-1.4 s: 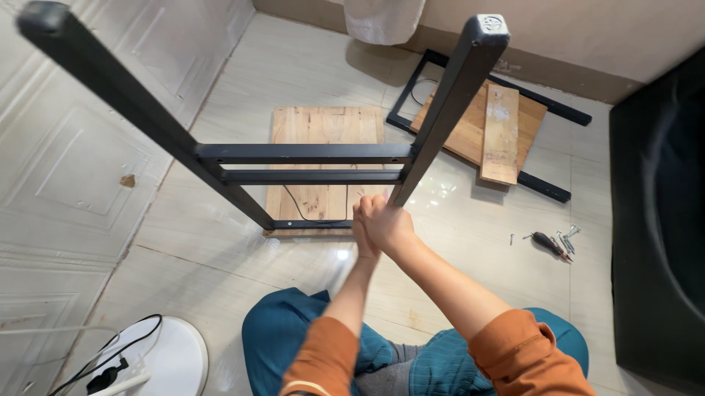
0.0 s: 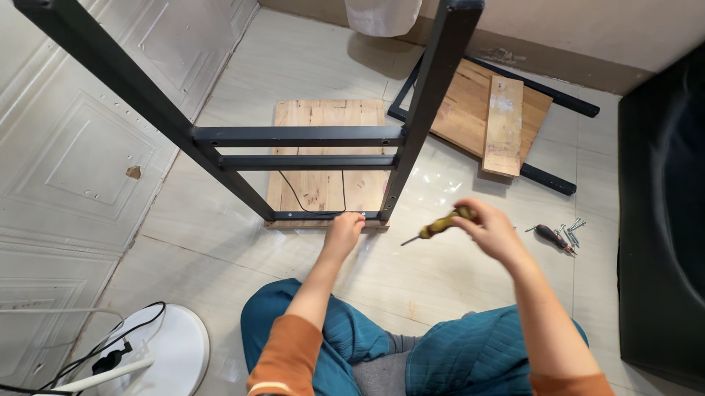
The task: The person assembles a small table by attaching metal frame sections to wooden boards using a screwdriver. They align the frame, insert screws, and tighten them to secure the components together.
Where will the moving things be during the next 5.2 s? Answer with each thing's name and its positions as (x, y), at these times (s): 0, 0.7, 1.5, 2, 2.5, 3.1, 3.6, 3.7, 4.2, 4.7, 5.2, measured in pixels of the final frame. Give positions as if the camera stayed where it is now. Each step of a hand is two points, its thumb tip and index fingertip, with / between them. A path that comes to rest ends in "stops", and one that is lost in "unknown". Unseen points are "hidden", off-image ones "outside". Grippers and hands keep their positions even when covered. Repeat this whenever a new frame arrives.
yellow-handled screwdriver: (438, 225) (460, 234) (460, 241) stops
black metal leg frame: (303, 148) (303, 148) (303, 148) (267, 157) (174, 168) (176, 163) (208, 145) (204, 136) (225, 113) (225, 112) (223, 108)
large pale wooden tabletop board: (328, 157) (328, 157) (328, 157) (320, 166) (299, 181) (306, 180) (329, 188) (334, 188) (348, 193) (348, 197) (353, 196)
left hand: (363, 222)/(363, 217) (362, 218)/(358, 218) (344, 206)/(331, 198) (318, 204)/(322, 208) (268, 224)/(241, 219) (252, 220)/(265, 229) (272, 210)/(256, 206) (275, 210)/(256, 200) (280, 202)/(275, 182) (262, 228)/(256, 229) (411, 229)/(404, 203)
right hand: (454, 220)/(455, 206) (486, 235)/(481, 230) (390, 233)/(395, 203) (358, 241)/(360, 222) (342, 220)/(336, 201) (361, 185)/(383, 149) (379, 220)/(413, 200) (381, 225)/(414, 210) (386, 249)/(424, 238) (396, 249)/(419, 244) (473, 200)/(486, 192)

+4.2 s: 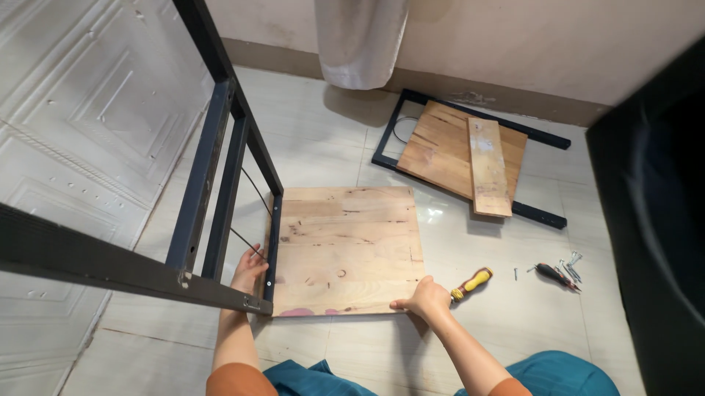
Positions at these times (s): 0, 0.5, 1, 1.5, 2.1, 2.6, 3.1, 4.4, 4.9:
narrow wooden plank: (488, 166) (488, 166) (488, 166) (488, 170) (329, 230) (302, 226) (298, 232) (298, 232) hidden
square wooden shelf board: (460, 154) (460, 154) (460, 154) (460, 154) (460, 154) (460, 154) (464, 161) (374, 190) (290, 183)
left hand: (268, 262)/(261, 240) (251, 295)/(243, 297) (412, 280)/(402, 252) (408, 287)/(398, 254) (394, 294)/(387, 267) (391, 299)/(383, 274) (412, 256)/(408, 234) (369, 263)/(355, 239) (323, 262)/(318, 262)
right hand: (391, 306)/(428, 289) (400, 304)/(422, 295) (471, 245)/(481, 234) (492, 207)/(486, 209) (365, 270)/(361, 266) (303, 283)/(304, 284) (503, 214)/(494, 214) (400, 244)/(403, 237) (265, 253)/(287, 238)

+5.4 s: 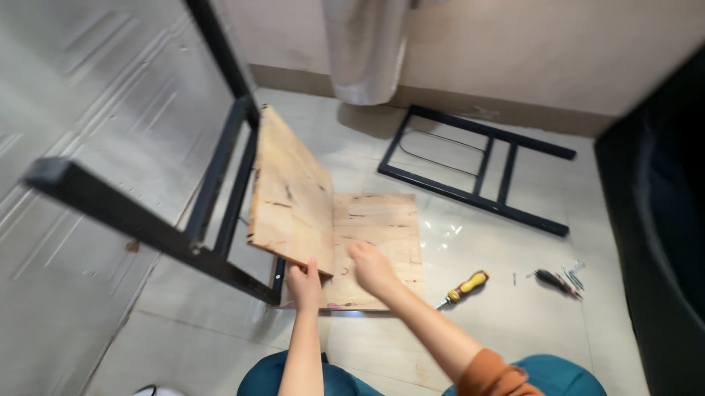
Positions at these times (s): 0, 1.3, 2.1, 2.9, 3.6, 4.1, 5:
black metal leg frame: (481, 168) (494, 174) (513, 178) (484, 177) (426, 203) (438, 209) (471, 177)
left hand: (313, 260)/(307, 265) (427, 259)/(420, 233) (426, 261)/(417, 234) (364, 174)/(373, 166) (289, 184)/(325, 193) (314, 160)/(345, 173) (363, 231)/(360, 219)
right hand: (360, 261)/(351, 253) (489, 237)/(487, 218) (511, 212)/(522, 204) (615, 195)/(610, 194) (544, 195)/(515, 205) (535, 200)/(513, 213) (540, 232)/(537, 239)

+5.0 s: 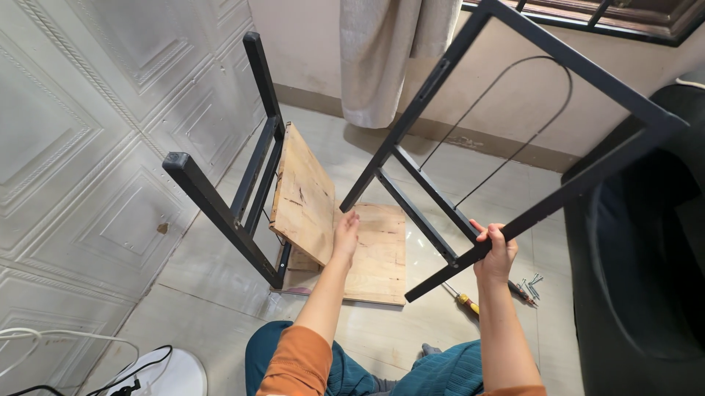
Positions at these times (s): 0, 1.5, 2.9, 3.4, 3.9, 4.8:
black metal leg frame: (446, 181) (448, 182) (434, 184) (436, 188) (445, 179) (469, 166)
left hand: (356, 222)/(354, 212) (404, 263)/(402, 242) (421, 288)/(421, 263) (388, 276)/(383, 258) (395, 271)/(390, 253) (354, 220)/(360, 224)
right hand: (493, 225)/(491, 230) (464, 231)/(466, 237) (443, 235)/(446, 237) (441, 236)/(444, 237) (442, 235)/(447, 233) (493, 207)/(494, 214)

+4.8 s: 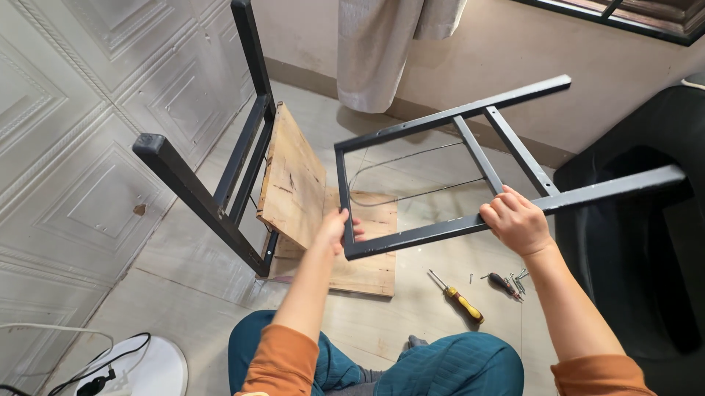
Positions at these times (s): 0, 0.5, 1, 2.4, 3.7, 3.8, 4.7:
square wooden shelf board: (293, 178) (293, 178) (293, 178) (293, 178) (292, 174) (292, 175) (338, 172)
black metal leg frame: (468, 160) (467, 154) (477, 162) (489, 166) (464, 178) stops
left hand: (345, 209)/(352, 213) (352, 228)/(364, 230) (358, 235)/(370, 232) (378, 246)/(372, 238) (312, 231)/(295, 237) (304, 228)/(278, 228) (335, 224)/(328, 206)
right hand: (490, 204)/(491, 212) (489, 204)/(495, 193) (505, 221)/(477, 221) (527, 226)/(499, 236) (529, 212)/(508, 224) (535, 214)/(513, 229) (504, 227)/(497, 235)

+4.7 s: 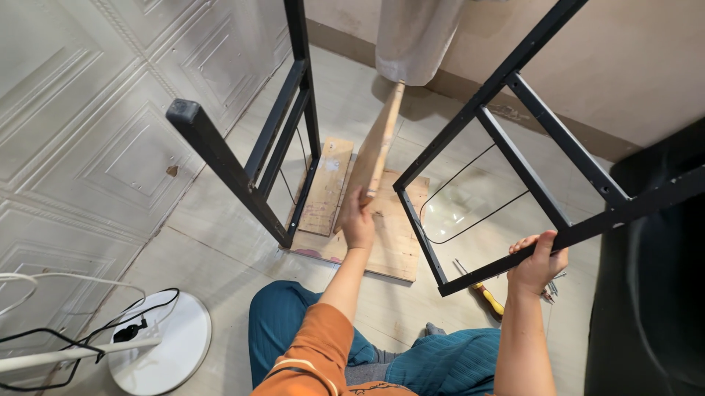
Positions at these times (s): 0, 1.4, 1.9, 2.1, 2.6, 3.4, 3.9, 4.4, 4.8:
square wooden shelf board: (374, 154) (320, 154) stops
black metal leg frame: (518, 171) (479, 170) (484, 150) (486, 164) (485, 164) (496, 184) (484, 190) (469, 183) (465, 181)
left hand: (364, 207)/(358, 189) (403, 180)/(394, 181) (441, 215)/(427, 209) (466, 238)/(457, 224) (475, 246)/(474, 234) (409, 284)/(399, 261) (403, 291)/(398, 271) (419, 285)/(408, 262) (419, 278)/(411, 253)
right hand: (554, 232)/(544, 240) (568, 192)/(550, 190) (462, 198)/(492, 162) (484, 200)/(529, 177) (529, 223)/(562, 195) (510, 234)/(546, 213) (492, 235)/(527, 218) (465, 236)/(497, 217) (459, 237)/(497, 215)

